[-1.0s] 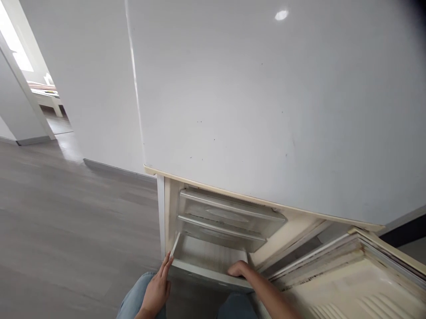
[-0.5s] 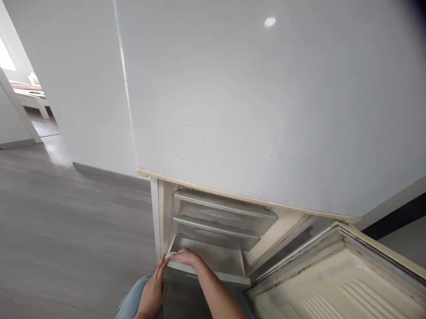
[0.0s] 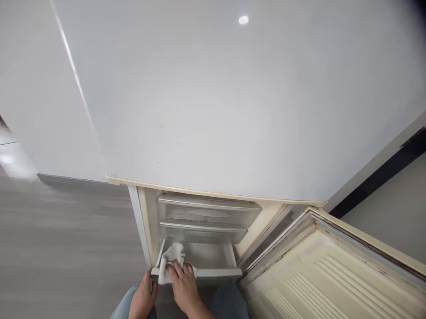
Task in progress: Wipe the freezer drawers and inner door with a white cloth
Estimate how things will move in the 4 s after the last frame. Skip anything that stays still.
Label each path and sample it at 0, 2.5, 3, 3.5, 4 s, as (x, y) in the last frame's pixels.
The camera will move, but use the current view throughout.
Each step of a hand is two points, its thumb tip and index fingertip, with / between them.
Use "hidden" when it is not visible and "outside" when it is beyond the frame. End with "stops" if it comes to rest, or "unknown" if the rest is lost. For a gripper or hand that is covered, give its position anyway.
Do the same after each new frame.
white cloth: (171, 260) hidden (164, 252) (198, 252) (189, 254)
freezer drawer with translucent front: (198, 266) (199, 252) stops
left hand: (153, 280)/(152, 269) (140, 302)/(142, 287) (135, 312)/(137, 297) (132, 313)/(135, 298) (139, 307)/(142, 294)

